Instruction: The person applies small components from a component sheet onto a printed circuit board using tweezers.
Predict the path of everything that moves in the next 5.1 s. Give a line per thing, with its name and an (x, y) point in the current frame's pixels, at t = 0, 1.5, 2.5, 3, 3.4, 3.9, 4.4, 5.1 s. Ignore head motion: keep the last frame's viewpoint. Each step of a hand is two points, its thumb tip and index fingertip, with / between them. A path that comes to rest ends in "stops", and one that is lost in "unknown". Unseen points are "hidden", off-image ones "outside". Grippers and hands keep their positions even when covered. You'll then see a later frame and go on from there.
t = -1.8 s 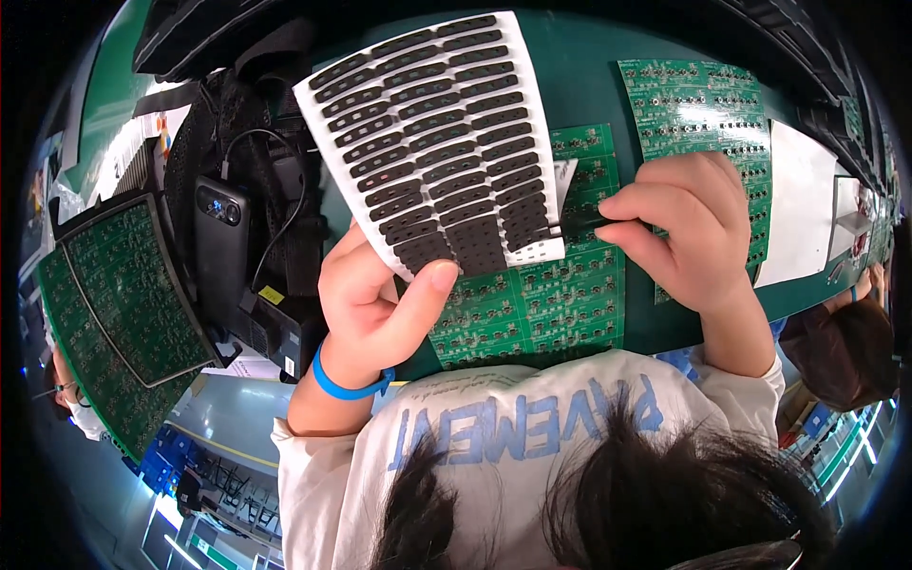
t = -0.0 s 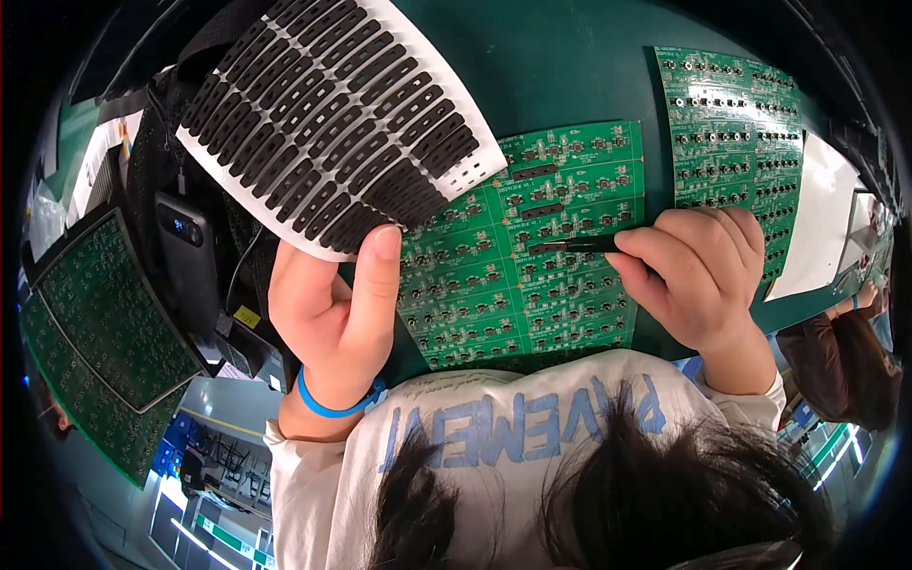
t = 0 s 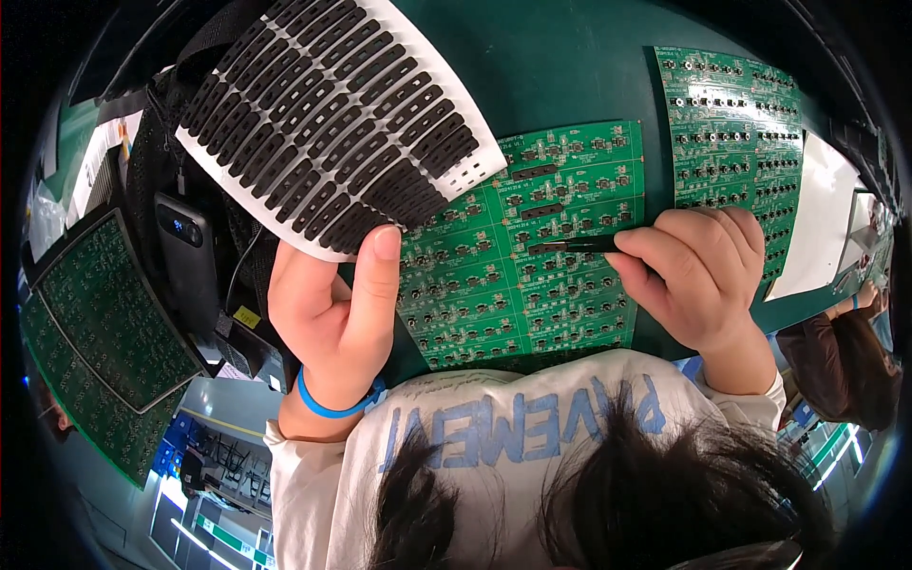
white sheet of black adhesive strips: (336, 125) (340, 127) (344, 123) (343, 126) (339, 127) (355, 125) stops
black tweezers: (596, 245) (596, 246) (599, 248) (611, 243) (608, 239) (621, 237) stops
right hand: (633, 245)/(645, 233) (634, 248)/(643, 233) (634, 252)/(652, 236) (650, 244)/(662, 230) (648, 241)/(664, 228) stops

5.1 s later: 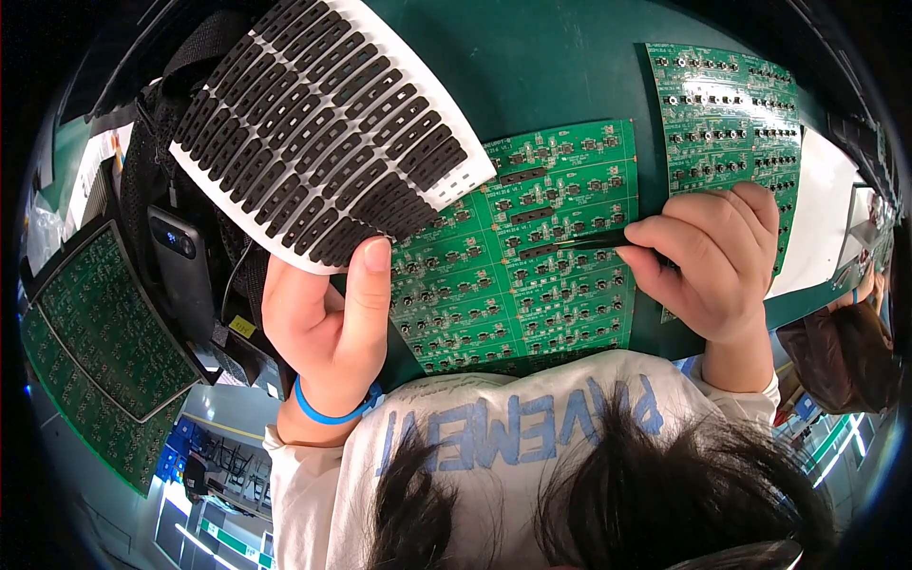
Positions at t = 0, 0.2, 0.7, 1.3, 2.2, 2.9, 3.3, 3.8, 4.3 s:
white sheet of black adhesive strips: (329, 135) (330, 135) (334, 131) (336, 126) (327, 115) (371, 121) (314, 86) (351, 74) (354, 98)
black tweezers: (606, 239) (605, 240) (580, 247) (584, 243) (600, 251) (513, 186) (487, 240) (502, 216) (511, 244)
green circuit board panel: (504, 254) (504, 254) (504, 254) (504, 254) (504, 254) (504, 254) (504, 254) (541, 271) (536, 266)
black perforated adhesive strip: hidden hidden hidden hidden hidden (423, 216) (420, 266) (434, 244) (435, 267)
left hand: (386, 237)/(374, 206) (389, 236)/(375, 204) (393, 233)/(381, 203) (398, 229)/(383, 202) (379, 217)/(378, 183) (395, 202)/(404, 168) (372, 166)/(371, 138) (399, 155)/(398, 154) (395, 178)/(394, 158)
right hand: (640, 237)/(655, 224) (640, 237)/(652, 225) (618, 249)/(626, 233) (618, 246)/(630, 229) (626, 260)/(639, 222) (536, 197)/(541, 168) (505, 248)/(518, 219) (535, 224)/(542, 208) (543, 236)/(545, 222)

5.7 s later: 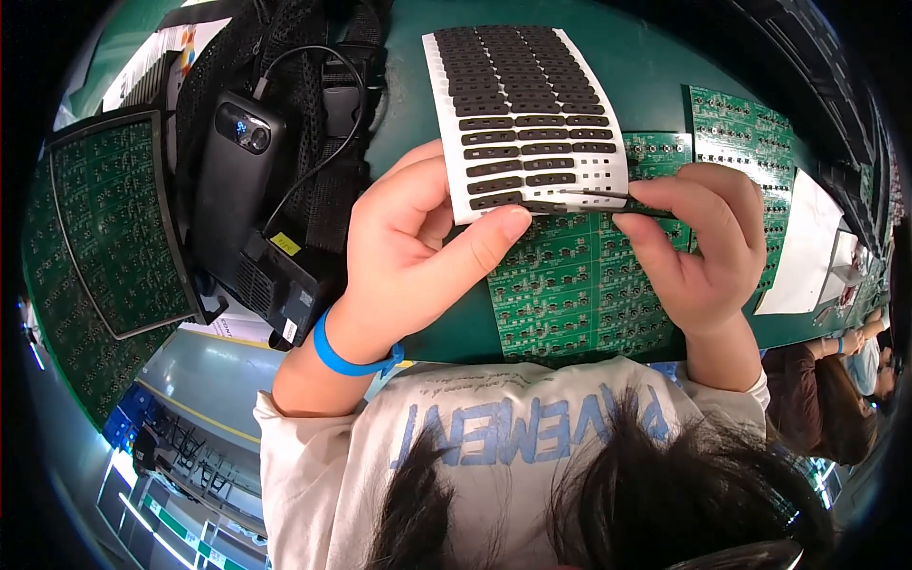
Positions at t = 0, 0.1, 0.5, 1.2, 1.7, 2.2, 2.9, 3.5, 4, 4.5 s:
white sheet of black adhesive strips: (527, 114) (524, 113) (523, 114) (518, 109) (485, 102) (455, 57) (460, 68) stops
black tweezers: (613, 202) (603, 210) (603, 209) (600, 207) (589, 223) (559, 216) (558, 232) stops
black perforated adhesive strip: (543, 205) (541, 206) (545, 210) (542, 208) (533, 227) (511, 218) (515, 235) stops
left hand: (531, 226)/(538, 171) (525, 226)/(535, 169) (527, 230)/(539, 173) (523, 228)/(537, 174) (490, 194)/(498, 145) (479, 147)/(471, 125) (480, 167)/(473, 134) (479, 175)/(469, 138) (472, 172)/(465, 133) (478, 171)/(466, 131)
right hand: (623, 214)/(648, 186) (617, 221)/(640, 191) (618, 219)/(640, 189) (615, 214)/(639, 190) (612, 226)/(633, 204) (587, 222)/(599, 203) (594, 236)/(595, 209) stops

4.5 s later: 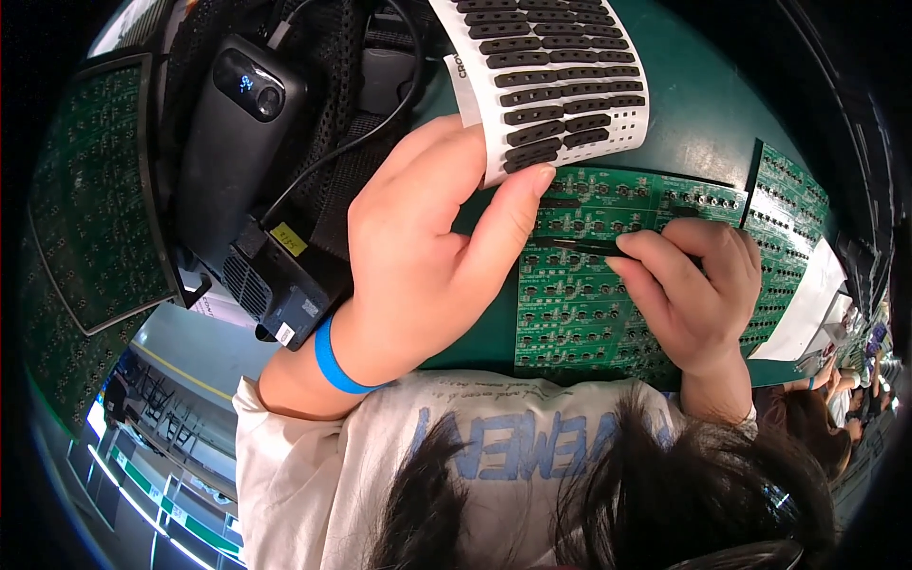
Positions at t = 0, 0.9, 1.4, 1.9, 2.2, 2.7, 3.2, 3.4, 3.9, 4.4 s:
white sheet of black adhesive strips: (550, 58) hidden hidden (556, 63) (555, 62) (554, 63) (548, 64) (544, 64) (591, 103) (607, 112)
black tweezers: (598, 248) (602, 250) (602, 250) (601, 249) (601, 249) (600, 248) (604, 249) (610, 254) (660, 278) (665, 245)

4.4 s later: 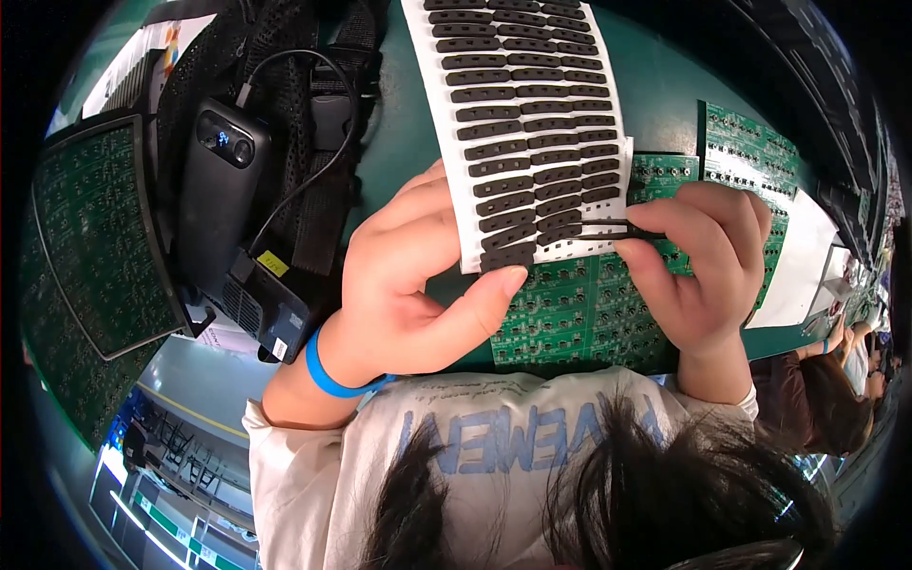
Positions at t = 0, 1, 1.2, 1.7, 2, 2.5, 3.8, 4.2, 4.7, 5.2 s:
white sheet of black adhesive strips: (527, 114) (471, 71) (475, 73) (486, 79) (485, 82) (488, 85) stops
black tweezers: (616, 229) (559, 264) (560, 264) (562, 265) (560, 265) (561, 268) (558, 264) stops
black perforated adhesive strip: (559, 235) (511, 269) stops
left hand: (519, 275)/(538, 231) (469, 150)/(476, 129) unknown
right hand: (623, 239)/(649, 205) (588, 267)/(596, 248) (589, 267)/(595, 246) (589, 269)/(594, 246) (589, 269)/(594, 246) (589, 270)/(594, 247) (589, 269)/(588, 246) (591, 269)/(584, 246) (599, 265)/(595, 243) (591, 266)/(586, 247)

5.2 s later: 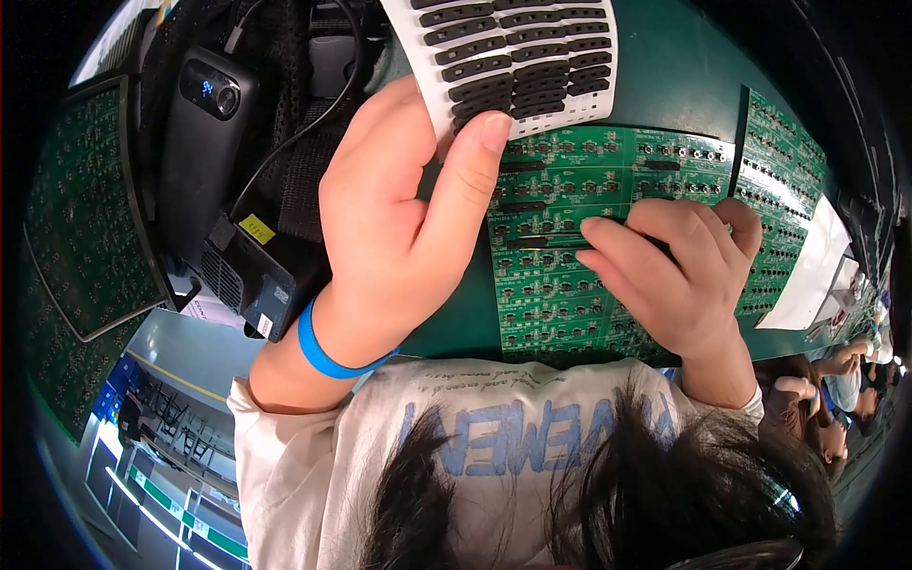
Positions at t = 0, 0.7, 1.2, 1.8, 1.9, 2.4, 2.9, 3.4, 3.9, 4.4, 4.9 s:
white sheet of black adhesive strips: (516, 41) (512, 42) (509, 42) (583, 70) (586, 77) (593, 73) (588, 76) (591, 77) (593, 81) stops
black tweezers: (574, 241) (576, 244) (586, 243) (658, 205) (654, 205) (612, 268) (576, 264) (575, 267) stops
black perforated adhesive strip: hidden hidden hidden (589, 195) (589, 201) (562, 274) (532, 266) stops
right hand: (612, 247)/(611, 226) (620, 241)/(616, 232) (627, 243)/(630, 231) (667, 224)/(699, 193) (664, 222)/(693, 193) (636, 272)/(653, 251) (604, 270)/(612, 254) unknown

